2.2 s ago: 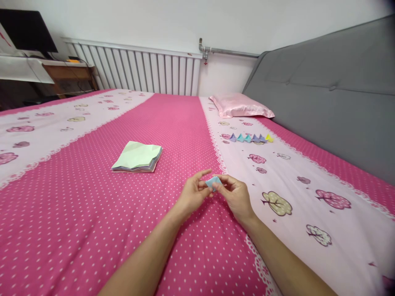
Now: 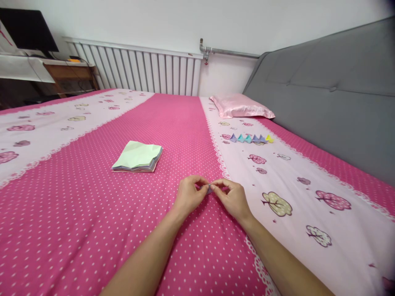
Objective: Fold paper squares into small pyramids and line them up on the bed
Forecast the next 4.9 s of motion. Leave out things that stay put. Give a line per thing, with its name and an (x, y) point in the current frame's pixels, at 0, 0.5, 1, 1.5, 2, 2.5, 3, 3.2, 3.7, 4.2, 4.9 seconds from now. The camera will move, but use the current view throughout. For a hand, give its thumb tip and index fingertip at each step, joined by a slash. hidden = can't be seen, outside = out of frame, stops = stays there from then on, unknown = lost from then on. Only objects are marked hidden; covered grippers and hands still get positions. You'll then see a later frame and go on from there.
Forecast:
left hand: (207, 186)/(210, 186) (203, 187)/(206, 187) (195, 185)/(198, 185) (196, 186)/(203, 187) (201, 190)/(204, 192) (203, 190)/(204, 192) (205, 187)/(207, 190) (207, 188)/(211, 189) (215, 184)/(214, 171) (214, 183)/(218, 178) (211, 180)/(216, 178)
right hand: (213, 185)/(210, 186) (213, 188)/(210, 189) (216, 187)/(215, 188) (219, 189)/(210, 189) (216, 193)/(206, 191) (218, 192)/(207, 192) (213, 188)/(210, 188) (214, 190)/(209, 186) (216, 186)/(214, 185) (214, 186)/(215, 192) (211, 189)/(215, 191)

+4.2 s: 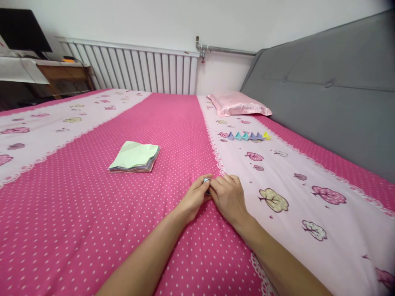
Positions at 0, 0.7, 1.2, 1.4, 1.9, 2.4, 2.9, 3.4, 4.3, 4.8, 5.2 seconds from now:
light blue paper pyramid: (207, 181) (208, 184) (200, 180) (200, 180) (199, 180) (219, 161) (231, 145) (226, 137) (222, 136) stops
left hand: (210, 181)/(215, 177) (208, 179)/(213, 177) (196, 170)/(206, 171) (194, 169)/(205, 171) (195, 168)/(205, 172) (196, 169)/(202, 174) (199, 172)/(204, 177) (200, 174)/(205, 178) (199, 173)/(205, 181) stops
right hand: (211, 184)/(212, 191) (207, 187)/(212, 189) (207, 189)/(204, 182) (207, 188)/(205, 185) (207, 187)/(205, 188) (225, 169)/(224, 169) (239, 149)/(235, 148) (231, 140)/(230, 139) (228, 139)/(233, 133) (225, 142)/(227, 140) (228, 141)/(227, 139)

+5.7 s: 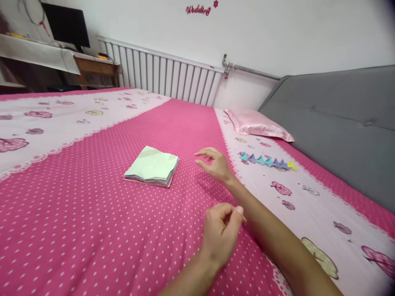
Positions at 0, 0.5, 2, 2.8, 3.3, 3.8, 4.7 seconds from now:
pale green paper square: (152, 164) (148, 164) (233, 206) (223, 197) (226, 205) (227, 207) (224, 200)
left hand: (240, 207)/(246, 225) (244, 219)/(248, 241) (229, 207)/(233, 217) (224, 207)/(221, 190) (214, 195)/(204, 184) (214, 196)/(210, 183) (229, 208)/(228, 191)
right hand: (198, 160)/(196, 155) (160, 179)/(160, 172) (262, 231)/(247, 220) (223, 202)/(222, 188) (241, 190)/(243, 180) (251, 203)/(241, 184) (233, 196)/(234, 185)

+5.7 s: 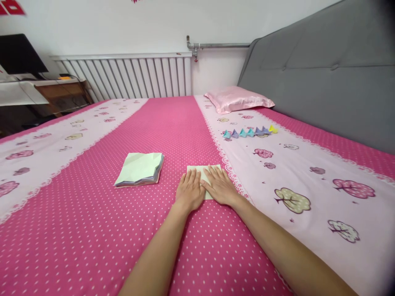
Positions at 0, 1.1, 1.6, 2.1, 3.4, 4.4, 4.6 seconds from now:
pale green paper square: (204, 181) (208, 179) (209, 177) (207, 171) (209, 163) (211, 180) (211, 191)
left hand: (203, 184)/(199, 172) (201, 184)/(200, 174) (203, 182)/(203, 171) (192, 167)/(201, 169) (198, 170)/(199, 171) (195, 169)/(207, 177) (213, 185)/(217, 189)
right hand: (202, 182)/(205, 169) (221, 185)/(212, 174) (220, 181)/(216, 171) (221, 175)/(219, 174) (223, 166)/(228, 172) (226, 166)/(227, 154) (221, 171)/(222, 155)

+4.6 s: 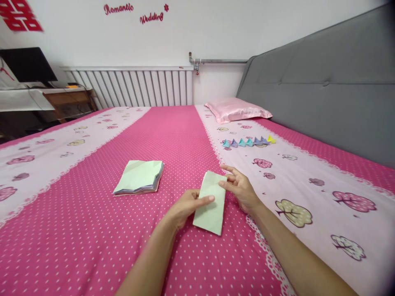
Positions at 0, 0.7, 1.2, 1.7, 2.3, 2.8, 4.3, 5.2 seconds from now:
pale green paper square: (211, 201) (212, 199) (207, 191) (211, 194) (210, 197) (206, 181) (211, 182) (203, 177)
left hand: (213, 196)/(217, 199) (215, 198)/(216, 199) (212, 193)/(213, 193) (207, 188)/(209, 184) (206, 187)/(206, 179) (202, 182)/(202, 186) (206, 184)/(209, 191) (208, 185)/(207, 179)
right hand: (221, 182)/(222, 165) (212, 187)/(208, 186) (218, 179)/(213, 174) (216, 186)/(213, 182) (215, 187)/(214, 178) (214, 183)/(212, 180) (222, 176)/(221, 180) (210, 187)/(212, 182)

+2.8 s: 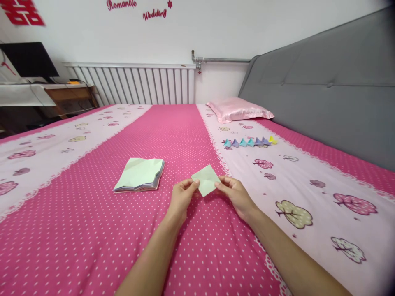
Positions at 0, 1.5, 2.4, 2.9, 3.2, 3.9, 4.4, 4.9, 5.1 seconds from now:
pale green paper square: (207, 180) (212, 181) (205, 176) (208, 175) (211, 177) (194, 179) (197, 181) (199, 177) (198, 174)
left hand: (203, 181)/(203, 185) (207, 183)/(210, 190) (209, 184)/(208, 178) (207, 182)/(211, 181) (210, 185)/(212, 187) (195, 180)/(194, 180) (200, 181)/(199, 176) (197, 179)/(203, 176) (199, 179)/(206, 177)
right hand: (216, 182)/(213, 179) (223, 175)/(222, 180) (211, 186)/(213, 182) (210, 186)/(210, 181) (208, 189)/(207, 187) (211, 192)/(214, 166) (211, 192)/(203, 187) (211, 191)/(207, 184) (211, 188)/(208, 184)

